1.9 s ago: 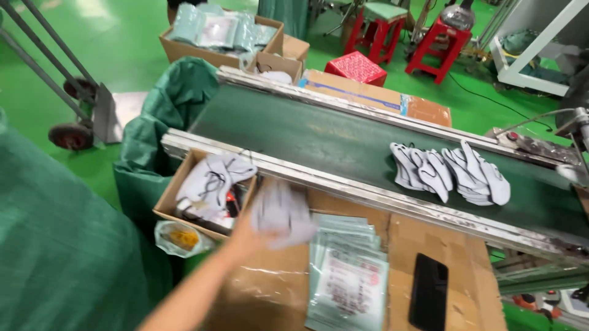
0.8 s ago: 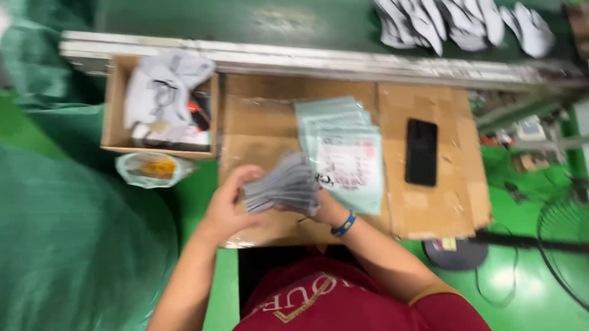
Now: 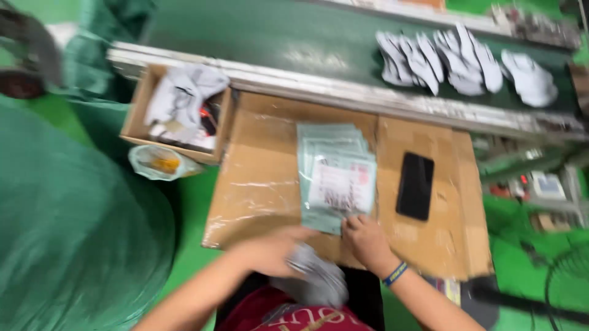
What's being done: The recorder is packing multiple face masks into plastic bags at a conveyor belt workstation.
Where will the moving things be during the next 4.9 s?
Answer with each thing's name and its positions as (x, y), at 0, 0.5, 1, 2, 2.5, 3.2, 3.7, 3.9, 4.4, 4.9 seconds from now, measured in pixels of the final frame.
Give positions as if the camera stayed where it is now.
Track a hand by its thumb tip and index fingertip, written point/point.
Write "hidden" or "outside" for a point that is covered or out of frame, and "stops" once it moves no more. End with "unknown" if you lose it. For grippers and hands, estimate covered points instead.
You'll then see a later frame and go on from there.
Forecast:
stack of gray face masks: (313, 278) (326, 283) (308, 193) hidden hidden hidden hidden hidden hidden hidden
stack of gray face masks: (409, 61) (409, 61) (409, 61) (409, 61) (409, 61) (409, 61) (424, 58) (424, 49) (313, 134) (260, 207)
mint-green printed plastic bag: (341, 190) (339, 191) (353, 195) (301, 256) (318, 260) hidden hidden hidden hidden hidden
left hand: (300, 275)/(307, 238) (309, 273)/(314, 258) (308, 203)/(310, 194) (302, 254)/(301, 248) (301, 259)/(287, 255) (77, 140)/(94, 126) (426, 86)/(398, 63) (417, 70)/(394, 53) (305, 162)/(306, 137) (258, 223)/(256, 182)
right hand: (346, 233)/(344, 223) (337, 209)/(330, 202) (309, 213)/(312, 188) (324, 249)/(322, 244) (360, 250)/(350, 242) (382, 143)/(379, 137) (425, 90)/(433, 81) (404, 87)/(407, 78) (333, 165)/(327, 141) (272, 205)/(269, 181)

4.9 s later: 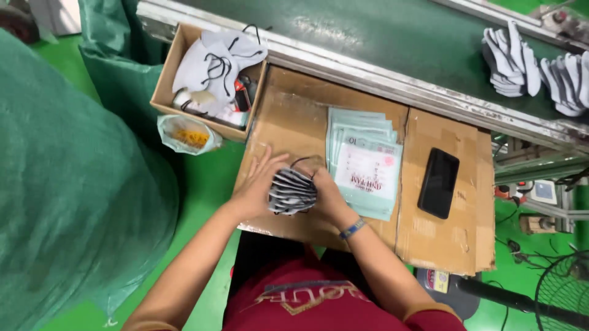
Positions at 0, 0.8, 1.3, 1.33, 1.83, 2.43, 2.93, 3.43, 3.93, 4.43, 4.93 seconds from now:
stack of gray face masks: (293, 190) (338, 243) (358, 244) (360, 236) (350, 174) hidden hidden hidden hidden hidden hidden
stack of gray face masks: (511, 61) (511, 61) (511, 61) (511, 61) (511, 61) (511, 61) (511, 61) (511, 61) (511, 61) (472, 43) (308, 174)
mint-green printed plastic bag: (367, 175) (365, 169) (374, 172) (374, 171) (382, 174) (309, 236) (354, 255) (240, 46) hidden hidden hidden
left hand: (284, 205)/(286, 164) (311, 240)/(328, 202) (340, 241)/(346, 229) (338, 235)/(345, 223) (339, 186)/(341, 173) (292, 228)/(294, 216) (333, 248)/(326, 238) (63, 127)/(95, 132) (397, 58)/(372, 50) (462, 61)/(447, 33) (299, 200)/(298, 140)
right hand: (297, 188)/(297, 164) (365, 214)/(366, 205) (370, 187)/(362, 183) (373, 189)/(364, 184) (346, 202)/(355, 173) (355, 253)/(355, 244) (385, 246)/(382, 241) (444, 167)/(442, 154) (475, 75)/(483, 70) (472, 71)/(474, 67) (318, 203)/(320, 171)

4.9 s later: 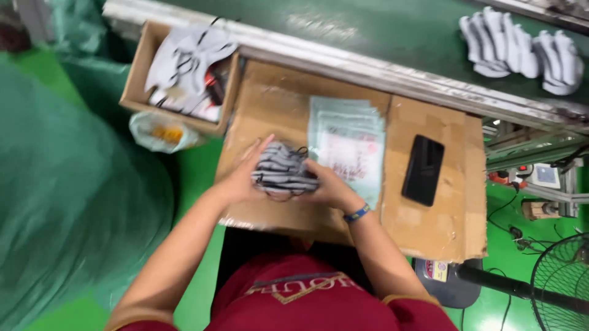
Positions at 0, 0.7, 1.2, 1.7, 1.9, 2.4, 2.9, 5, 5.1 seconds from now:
stack of gray face masks: (283, 169) (276, 194) (265, 177) (271, 195) (277, 187) (285, 215) (339, 247) hidden hidden
mint-green printed plastic bag: (350, 161) (350, 161) (350, 161) (350, 161) (350, 161) (351, 166) (352, 159) (327, 247) (345, 233)
left hand: (278, 195)/(273, 137) (274, 227)/(266, 158) (277, 203)/(277, 183) (266, 208)/(268, 172) (267, 200)/(269, 167) (279, 225)/(285, 191) (328, 244)/(339, 227) (317, 229)/(323, 219) (325, 229)/(326, 220)
right hand: (300, 198)/(301, 166) (293, 217)/(293, 186) (317, 186)/(318, 169) (281, 208)/(276, 179) (285, 199)/(282, 181) (359, 204)/(356, 192) (352, 184)/(346, 171) (345, 243)/(341, 236) (358, 235)/(354, 228)

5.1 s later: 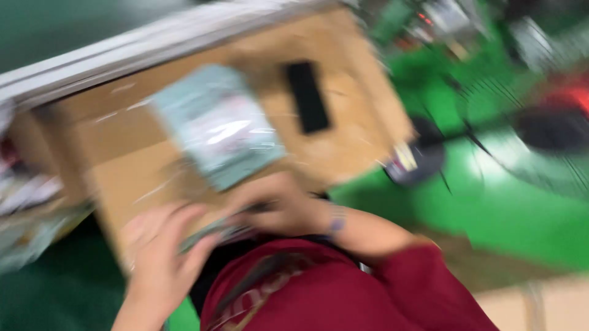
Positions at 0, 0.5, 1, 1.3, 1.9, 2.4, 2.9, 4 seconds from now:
stack of gray face masks: outside outside outside outside outside (119, 124) (161, 211) (253, 224)
mint-green printed plastic bag: (216, 232) (172, 271) (155, 325) hidden hidden hidden hidden hidden
mint-green printed plastic bag: (228, 133) (228, 133) (228, 133) (228, 133) (228, 133) (228, 133) (228, 133) (214, 129)
left hand: (208, 235)/(200, 228) (205, 232)/(194, 225) (138, 260)/(127, 235) outside outside (167, 151)/(131, 112) (174, 229)/(140, 190) (257, 225)/(255, 209)
right hand: (238, 221)/(229, 217) (257, 189)/(251, 185) (244, 124)/(251, 140) (255, 67)/(252, 68) outside (194, 143)/(175, 108) (204, 203)/(190, 189) (243, 165)/(235, 156)

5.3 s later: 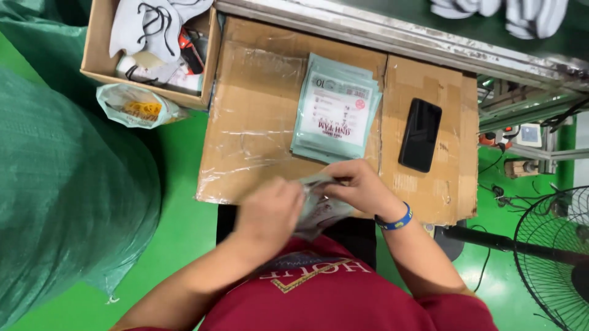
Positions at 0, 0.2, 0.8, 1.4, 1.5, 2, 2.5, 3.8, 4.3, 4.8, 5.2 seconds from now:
stack of gray face masks: (463, 7) (463, 7) (463, 7) (463, 7) (463, 7) (463, 7) (463, 7) outside (257, 130) (272, 132) (289, 146)
mint-green printed plastic bag: (318, 204) (313, 201) (330, 192) (350, 172) (347, 176) (329, 170) (263, 165) hidden hidden hidden hidden
left hand: (301, 203)/(297, 200) (305, 189)/(299, 159) (295, 182)/(289, 175) (320, 172)/(315, 148) (313, 166)/(300, 155) (317, 166)/(299, 147) (138, 133)/(135, 114) outside (269, 155)/(251, 94) (284, 146)/(280, 122) (254, 177)/(244, 113)
right hand: (319, 197)/(315, 187) (321, 183)/(316, 177) (362, 164)/(358, 160) (370, 157)/(367, 151) (384, 153)/(380, 147) (371, 111)/(369, 102) (406, 39)/(400, 44) outside unknown

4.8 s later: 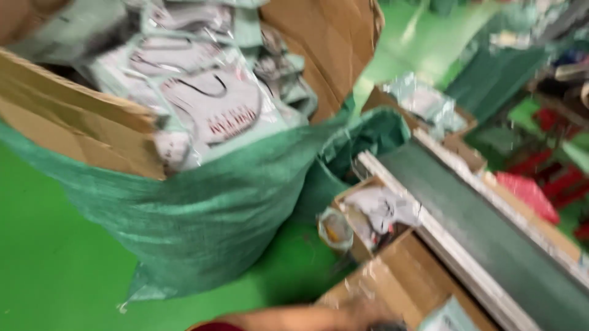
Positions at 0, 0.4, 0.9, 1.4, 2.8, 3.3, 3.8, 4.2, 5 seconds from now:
stack of gray face masks: (387, 326) outside outside outside hidden hidden hidden hidden hidden
mint-green printed plastic bag: (448, 320) (448, 320) outside outside outside outside outside outside hidden
left hand: outside/(392, 323) outside/(408, 302) outside/(379, 321) outside outside outside outside outside (573, 314)/(530, 295)
right hand: outside/(394, 311) outside outside outside outside outside outside outside outside

